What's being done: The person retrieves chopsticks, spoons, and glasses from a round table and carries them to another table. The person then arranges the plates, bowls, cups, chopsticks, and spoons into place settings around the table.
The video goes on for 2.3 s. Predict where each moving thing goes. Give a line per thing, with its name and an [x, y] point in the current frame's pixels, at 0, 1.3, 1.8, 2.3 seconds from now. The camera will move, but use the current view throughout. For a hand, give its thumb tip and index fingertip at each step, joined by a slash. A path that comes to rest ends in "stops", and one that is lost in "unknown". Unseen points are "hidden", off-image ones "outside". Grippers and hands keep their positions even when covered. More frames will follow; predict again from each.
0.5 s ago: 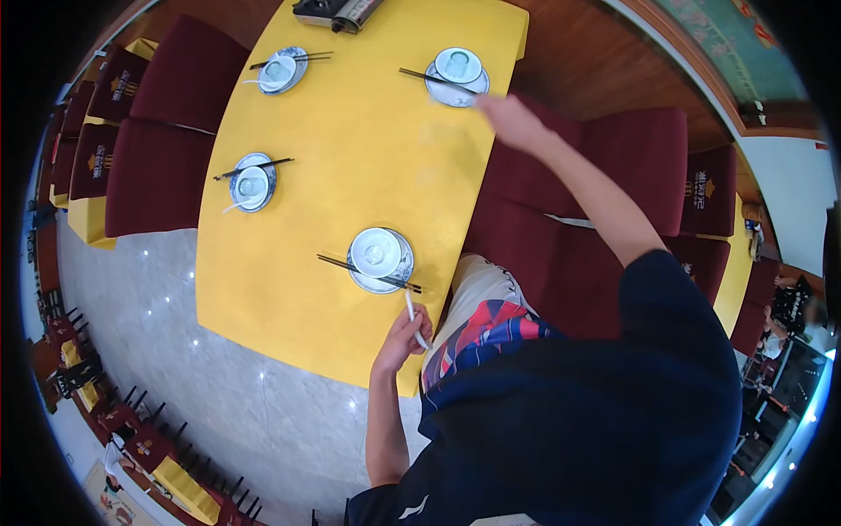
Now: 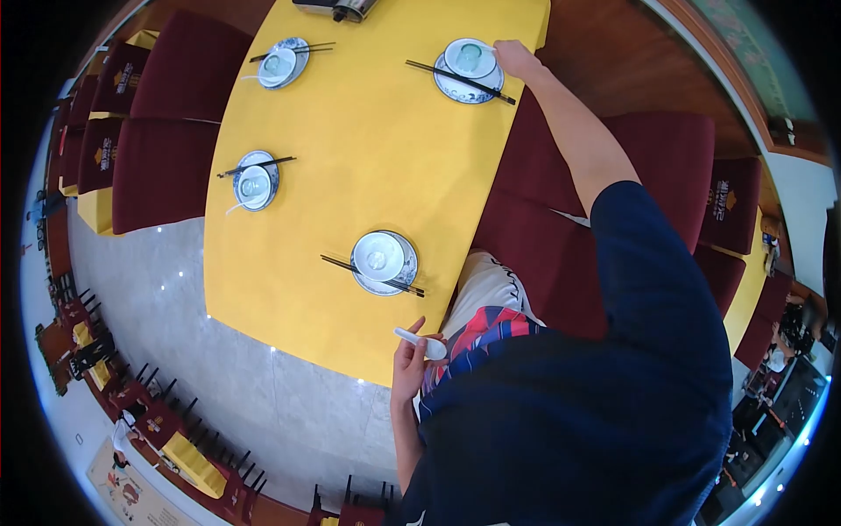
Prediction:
white ceramic soup spoon: [422, 343] [373, 251] [381, 254] [385, 252]
left hand: [423, 338]/[420, 319] [352, 383]/[357, 372] [407, 426]/[412, 420] [460, 460]/[463, 454]
right hand: [492, 51]/[497, 51] [396, 237]/[408, 232] [391, 245]/[402, 239] [482, 287]/[473, 281]

